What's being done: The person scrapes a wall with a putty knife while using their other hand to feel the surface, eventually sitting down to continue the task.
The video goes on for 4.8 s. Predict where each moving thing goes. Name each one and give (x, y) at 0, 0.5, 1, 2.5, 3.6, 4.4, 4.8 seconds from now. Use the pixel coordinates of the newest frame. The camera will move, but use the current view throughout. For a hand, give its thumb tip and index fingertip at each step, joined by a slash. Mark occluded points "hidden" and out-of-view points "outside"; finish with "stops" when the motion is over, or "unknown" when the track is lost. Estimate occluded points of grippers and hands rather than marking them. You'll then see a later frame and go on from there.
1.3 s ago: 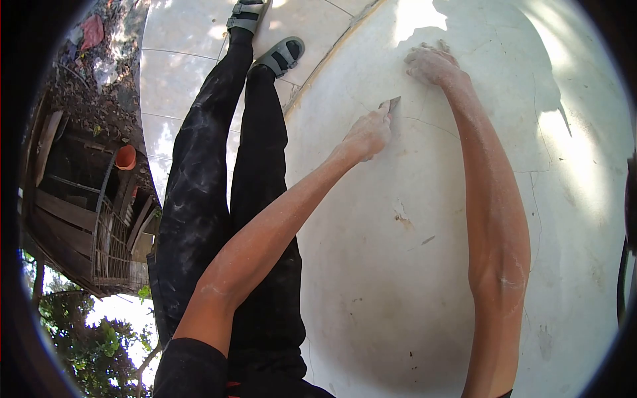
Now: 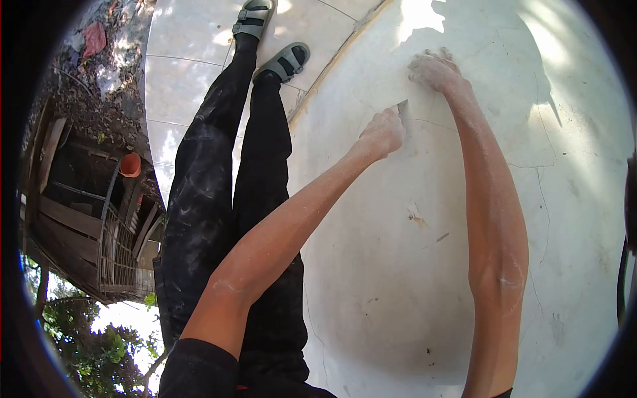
metal putty knife: (400, 109) (407, 111) (427, 124) hidden hidden hidden hidden
left hand: (398, 120)/(395, 120) (405, 119)/(398, 119) (421, 139)/(416, 132) unknown
right hand: (411, 78)/(413, 71) (412, 78)/(416, 75) (475, 87)/(476, 80) outside outside unknown

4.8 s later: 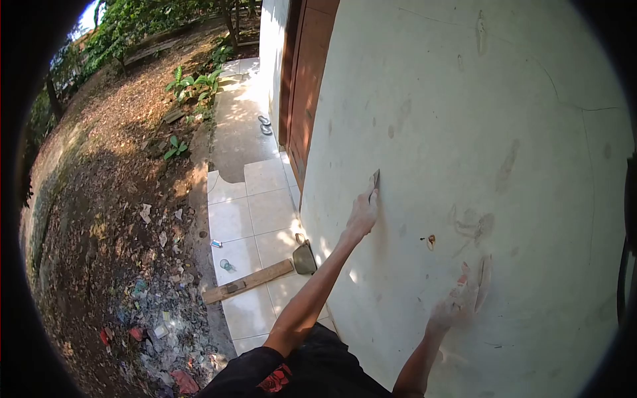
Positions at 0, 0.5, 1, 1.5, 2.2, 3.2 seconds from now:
metal putty knife: (374, 183) (373, 139) (369, 130) (364, 127) (363, 107) (345, 54)
left hand: (376, 191)/(370, 178) (374, 149)/(369, 127) (366, 146)/(365, 128) (361, 139)/(360, 122) (362, 120)/(361, 102) (340, 64)/(345, 52)
right hand: (464, 281)/(468, 265) (459, 264)/(461, 251) (413, 205)/(425, 184) (387, 192)/(405, 169) (380, 159)/(399, 140) (372, 106)/(394, 87)

